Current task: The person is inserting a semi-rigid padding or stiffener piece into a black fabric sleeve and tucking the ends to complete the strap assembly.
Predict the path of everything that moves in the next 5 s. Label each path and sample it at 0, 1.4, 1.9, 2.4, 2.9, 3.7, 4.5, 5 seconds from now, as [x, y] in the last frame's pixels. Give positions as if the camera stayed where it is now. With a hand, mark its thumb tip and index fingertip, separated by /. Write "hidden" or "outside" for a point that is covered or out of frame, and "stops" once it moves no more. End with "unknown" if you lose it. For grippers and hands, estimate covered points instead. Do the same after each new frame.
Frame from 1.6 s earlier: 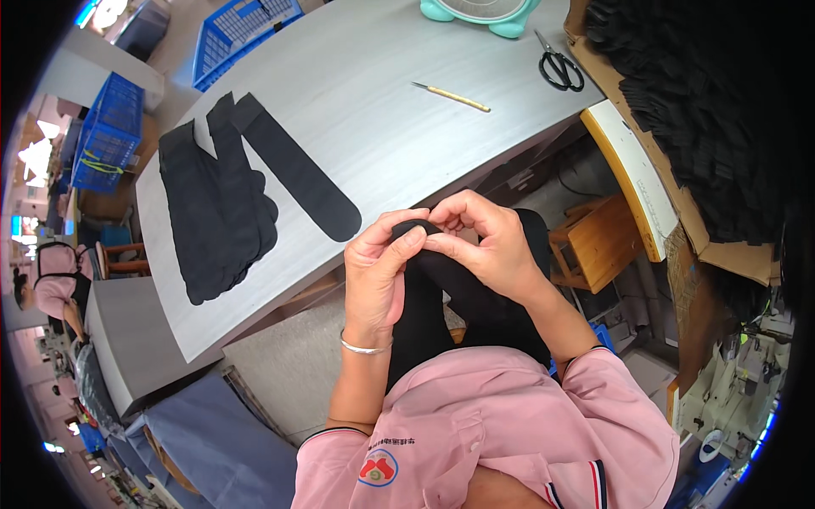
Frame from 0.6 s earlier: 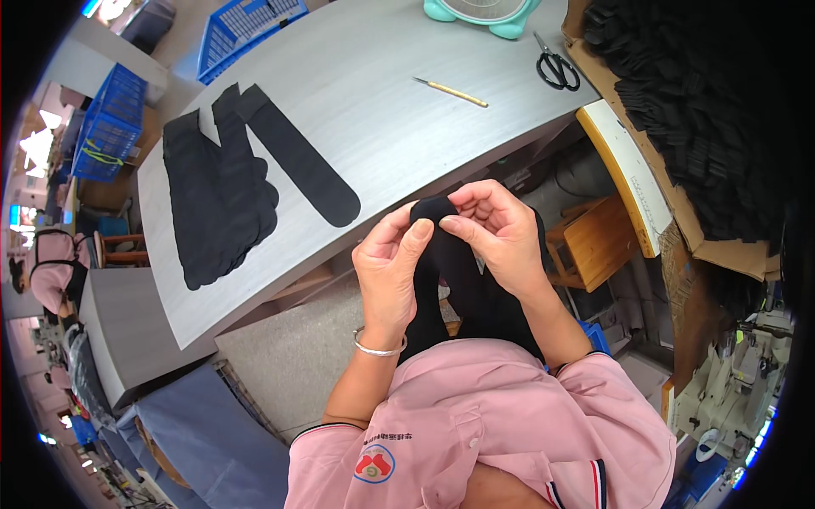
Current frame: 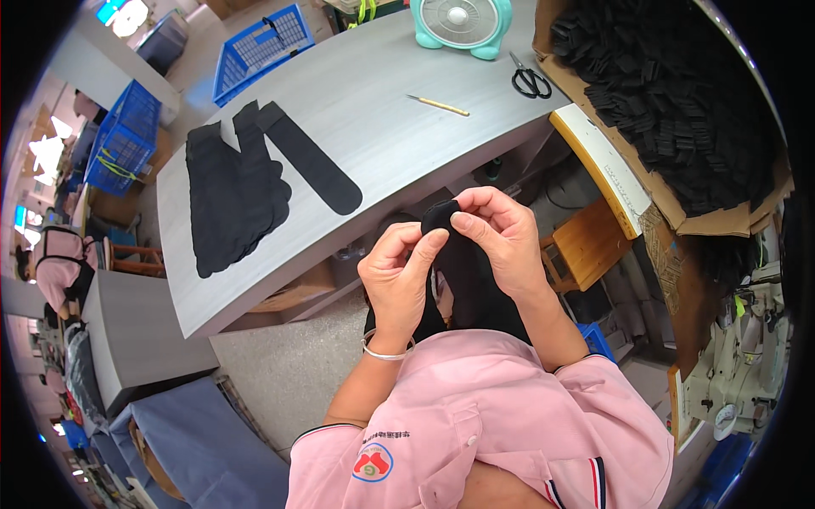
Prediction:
black fabric sleeve: [458, 261] [400, 173] [397, 170] [433, 176] [449, 183] [409, 191] [400, 166] [404, 155]
wooden-handled awl: [439, 106] [439, 106] [419, 118] [431, 149] [465, 154] [426, 161] [443, 99] [442, 100]
left hand: [440, 235]/[435, 232] [374, 152]/[381, 147] [371, 151]/[378, 146] [409, 154]/[416, 147] [450, 161]/[448, 150] [388, 143]/[393, 138] [412, 185]/[430, 187] [412, 174]/[433, 179]
right hand: [456, 219]/[454, 205] [438, 101]/[443, 95] [423, 127]/[413, 114] [446, 160]/[434, 141] [479, 161]/[480, 160] [406, 165]/[413, 159] [428, 97]/[428, 89] [384, 116]/[403, 125]

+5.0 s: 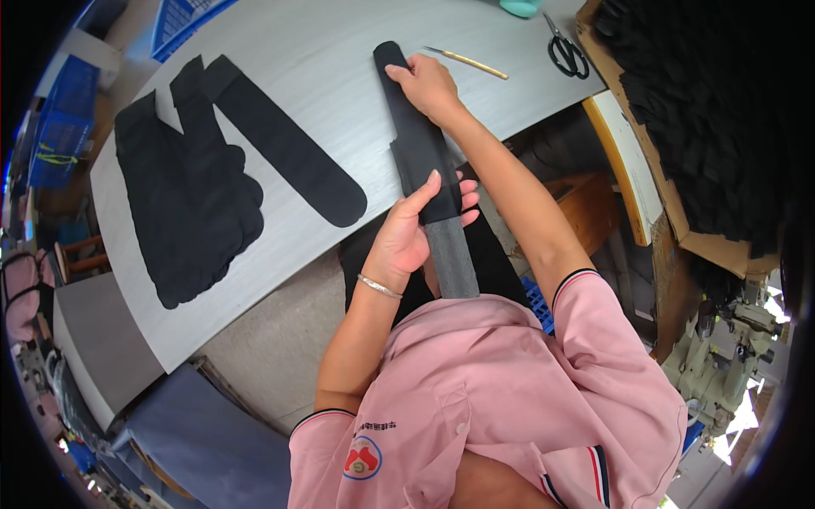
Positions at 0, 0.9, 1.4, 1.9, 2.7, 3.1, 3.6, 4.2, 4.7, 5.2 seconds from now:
black fabric sleeve: [415, 134] [413, 149] [415, 144] [419, 158] [422, 165] [425, 179] [419, 173] [394, 145] [422, 131] [422, 141]
gray padding strip: [451, 257] [438, 262] [447, 258] [452, 278] [455, 274] hidden hidden hidden hidden hidden
left hand: [435, 173]/[457, 175] [409, 181]/[447, 186] [381, 181]/[452, 179] [450, 227]/[463, 233] [453, 231]/[467, 227] [462, 269]/[478, 258] [464, 316]/[473, 299] [425, 227]/[415, 220] [447, 260]/[437, 262] [444, 224]/[437, 218]
right hand: [383, 73]/[406, 85] [380, 72]/[397, 73] [378, 71]/[398, 70] [377, 71]/[396, 72] [376, 70]/[393, 69] [378, 68]/[394, 68] [377, 60]/[394, 58] [419, 163]/[428, 171] [452, 197]/[452, 201] [465, 228]/[462, 226]

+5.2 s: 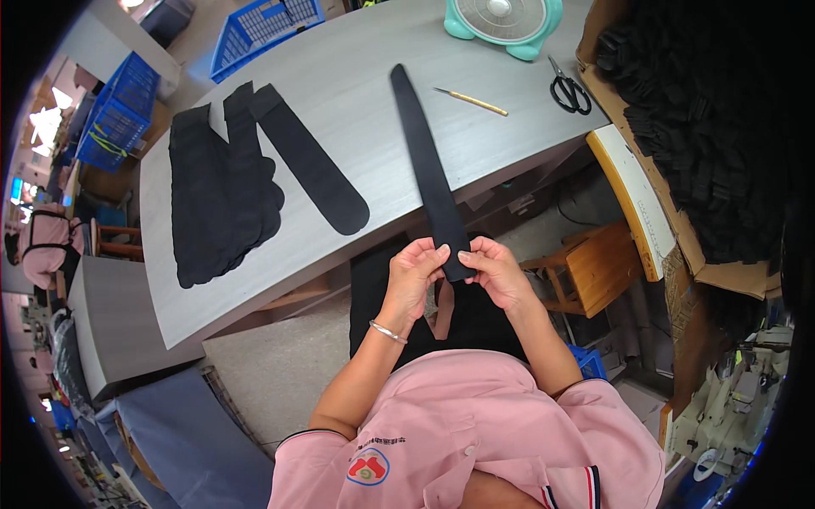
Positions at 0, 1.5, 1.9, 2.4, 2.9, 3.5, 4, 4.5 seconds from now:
black fabric sleeve: [428, 169] [454, 178] [432, 189] [438, 194] [435, 189] [442, 191] [439, 197] [429, 202]
left hand: [444, 246]/[439, 242] [449, 152]/[400, 134] [471, 246]/[474, 242] [463, 249]/[476, 251] [463, 236]/[480, 240] [475, 242]/[489, 242] [481, 251]/[493, 252] [483, 259]/[494, 264]
right hand: [463, 252]/[462, 252] [510, 264]/[509, 249] [500, 286]/[508, 268] [501, 281]/[495, 277] [507, 282]/[512, 282] [499, 277]/[496, 267] [504, 272]/[497, 265] [501, 276]/[493, 273]

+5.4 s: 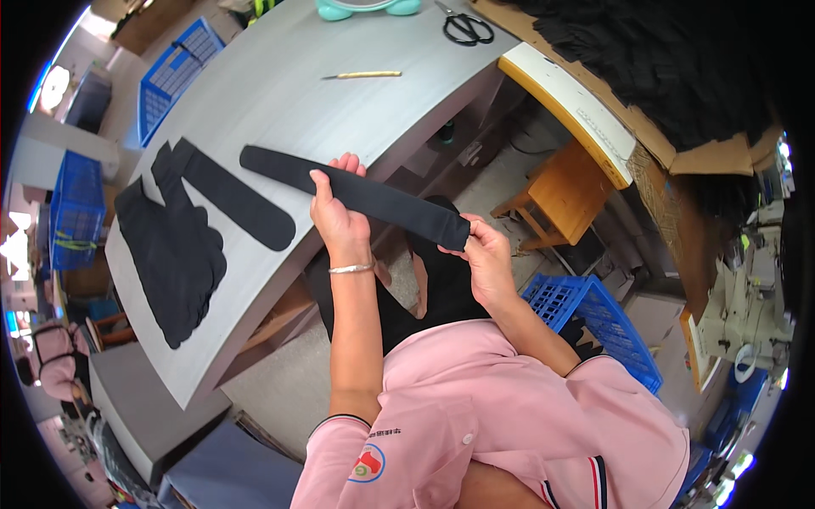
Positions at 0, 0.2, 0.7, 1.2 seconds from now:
black fabric sleeve: [360, 195] [360, 183] [393, 203] [487, 248]
left hand: [309, 170]/[334, 160] [383, 171]/[385, 166] [413, 203]/[416, 192] [436, 201]/[438, 195]
right hand: [454, 231]/[449, 232] [461, 236]/[460, 237] [462, 268]/[459, 275] [539, 309]/[540, 309]

